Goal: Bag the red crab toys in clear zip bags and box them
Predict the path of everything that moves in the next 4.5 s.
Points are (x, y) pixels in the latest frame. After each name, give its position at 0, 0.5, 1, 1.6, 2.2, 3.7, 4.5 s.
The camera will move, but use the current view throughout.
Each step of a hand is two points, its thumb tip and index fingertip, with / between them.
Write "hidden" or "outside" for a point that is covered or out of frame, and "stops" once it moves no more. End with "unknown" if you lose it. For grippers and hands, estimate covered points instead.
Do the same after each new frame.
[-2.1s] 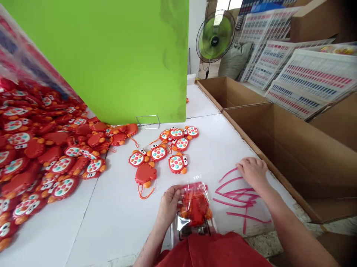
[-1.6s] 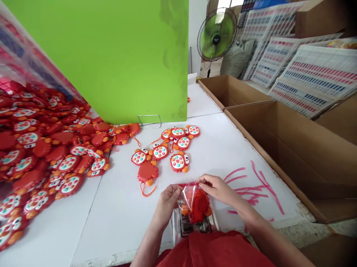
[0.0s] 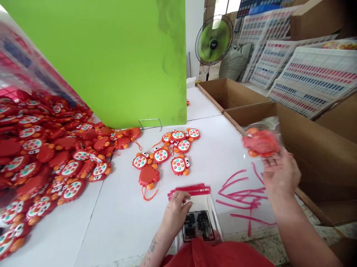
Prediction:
red crab toy: (180, 165) (177, 165) (205, 161) (191, 179) (194, 196) (199, 213) (198, 208)
clear zip bag: (195, 217) (195, 217) (195, 217) (196, 214) (197, 214) (197, 214) (197, 208)
left hand: (189, 203)/(190, 199) (190, 198)/(190, 196) (190, 197)/(185, 182) (192, 197)/(194, 196) (190, 195)/(191, 197) (188, 193)/(193, 190) (186, 193)/(183, 198)
right hand: (275, 152)/(270, 149) (175, 177)/(171, 164) (206, 165)/(204, 154) (193, 179)/(188, 167) (202, 179)/(198, 178) (191, 181)/(183, 178) (228, 168)/(216, 156)

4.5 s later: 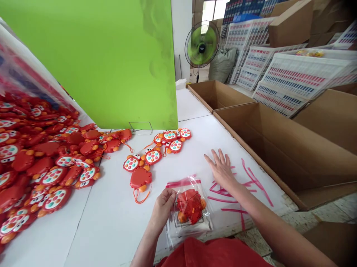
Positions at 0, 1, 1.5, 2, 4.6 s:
red crab toy: (190, 205) (192, 200) (190, 198) (266, 136) hidden
red crab toy: (184, 133) (184, 133) (184, 133) (184, 133) (191, 157)
clear zip bag: (189, 205) (189, 201) (189, 198) (267, 136) hidden
clear zip bag: hidden hidden hidden (182, 213) (186, 194)
left hand: (178, 192)/(175, 197) (173, 192)/(174, 193) (173, 191)/(168, 193) (186, 202)/(186, 203) (188, 191)/(182, 194)
right hand: (218, 165)/(206, 154) (200, 183)/(193, 184) (192, 177)/(197, 185) (264, 155)/(257, 143) (196, 164)/(188, 152)

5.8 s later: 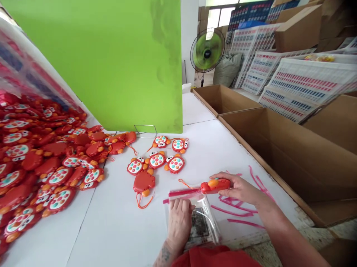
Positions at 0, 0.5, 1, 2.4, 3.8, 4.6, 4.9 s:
red crab toy: (215, 185) (196, 185) (188, 195) (197, 223) (195, 218) (195, 215) (199, 217)
pink peel-off strip: hidden hidden hidden (184, 194) (225, 177) hidden hidden
left hand: (189, 204)/(191, 206) (191, 207)/(197, 203) (194, 207)/(194, 207) (181, 202)/(181, 198) (181, 195)/(183, 196) (174, 200)/(176, 192) (172, 205)/(172, 210)
right hand: (219, 192)/(211, 179) (202, 190)/(196, 175) (181, 183)/(176, 185) (201, 185)/(196, 177) (235, 168)/(229, 164) (203, 188)/(198, 186) (209, 189)/(207, 193)

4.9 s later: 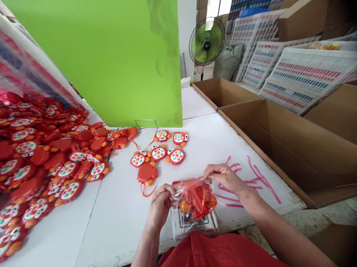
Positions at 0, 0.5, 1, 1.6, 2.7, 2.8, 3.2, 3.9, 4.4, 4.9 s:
red crab toy: (197, 198) (208, 174) hidden hidden hidden hidden hidden hidden hidden hidden
red crab toy: (176, 156) (176, 156) (176, 156) (180, 159) (190, 189) (190, 189) (195, 211) (193, 208) (194, 202) (195, 199)
clear zip bag: (195, 199) (205, 174) hidden hidden hidden hidden hidden hidden hidden hidden
clear zip bag: hidden (193, 209) (193, 209) (193, 209) (196, 206) (196, 205) (195, 210) (193, 209) (193, 203) (194, 201)
pink peel-off strip: hidden hidden hidden hidden hidden hidden (188, 181) (175, 184) (199, 167) (223, 170)
left hand: (173, 190)/(173, 195) (181, 189)/(179, 188) (189, 193)/(188, 193) (187, 192)/(188, 186) (184, 190)/(187, 190) (185, 189)/(187, 189) (184, 189)/(184, 187) (182, 188)/(184, 181) (180, 187)/(182, 182) (182, 186)/(179, 189)
right hand: (207, 175)/(206, 179) (217, 159)/(218, 165) (255, 124)/(248, 117) (187, 163)/(176, 155) (187, 170)/(183, 173) (195, 171)/(192, 171) (194, 178)/(187, 175) (184, 181)/(173, 177) (207, 162)/(202, 161) (222, 157)/(217, 154)

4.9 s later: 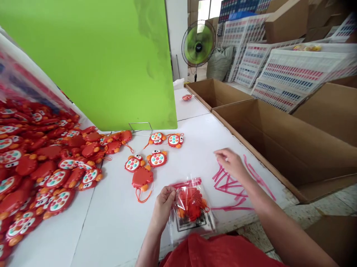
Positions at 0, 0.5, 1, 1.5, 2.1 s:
red crab toy: (191, 203) (189, 199) (189, 198) (255, 135) hidden
red crab toy: (142, 177) (142, 177) (142, 177) (144, 177) (187, 187)
clear zip bag: (190, 205) (188, 201) (187, 197) (256, 133) hidden
left hand: (178, 190)/(175, 193) (167, 190)/(169, 184) (163, 192)/(162, 203) (153, 181)/(142, 173) (178, 193)/(181, 179)
right hand: (217, 158)/(212, 156) (198, 177)/(194, 175) (197, 173)/(195, 179) (263, 142)/(259, 137) (191, 176)/(184, 174)

